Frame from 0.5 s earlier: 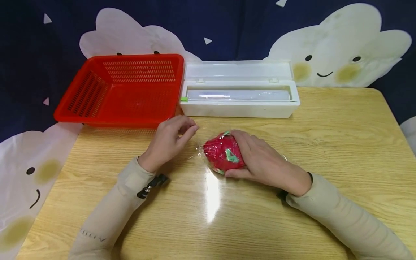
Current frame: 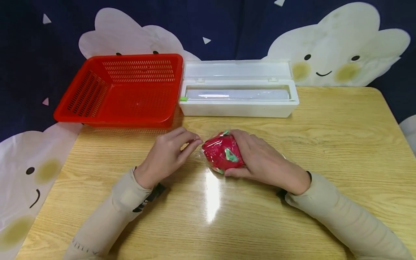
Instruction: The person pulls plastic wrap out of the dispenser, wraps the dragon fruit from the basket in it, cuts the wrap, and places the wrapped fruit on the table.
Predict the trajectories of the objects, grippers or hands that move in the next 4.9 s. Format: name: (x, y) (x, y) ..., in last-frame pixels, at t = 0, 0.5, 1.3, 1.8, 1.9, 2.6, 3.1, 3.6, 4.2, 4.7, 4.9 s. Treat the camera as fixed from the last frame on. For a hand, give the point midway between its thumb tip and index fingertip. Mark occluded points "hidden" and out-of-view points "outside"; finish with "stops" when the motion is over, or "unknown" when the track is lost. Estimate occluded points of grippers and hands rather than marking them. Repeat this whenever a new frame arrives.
left hand: (203, 144) (209, 156) (214, 157) (213, 159) (214, 159) (217, 158) (216, 159) (218, 156) (215, 144) (216, 149) (217, 149)

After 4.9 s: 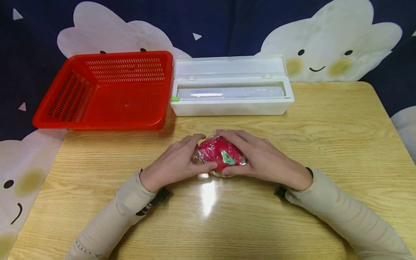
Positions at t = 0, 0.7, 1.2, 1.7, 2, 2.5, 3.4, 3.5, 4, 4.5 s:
left hand: (213, 151) (212, 157) (206, 156) (203, 153) (202, 156) (211, 156) stops
right hand: (220, 153) (221, 153) (221, 155) (221, 157) (221, 157) (221, 156) (248, 147) (250, 151) (259, 161) (260, 159)

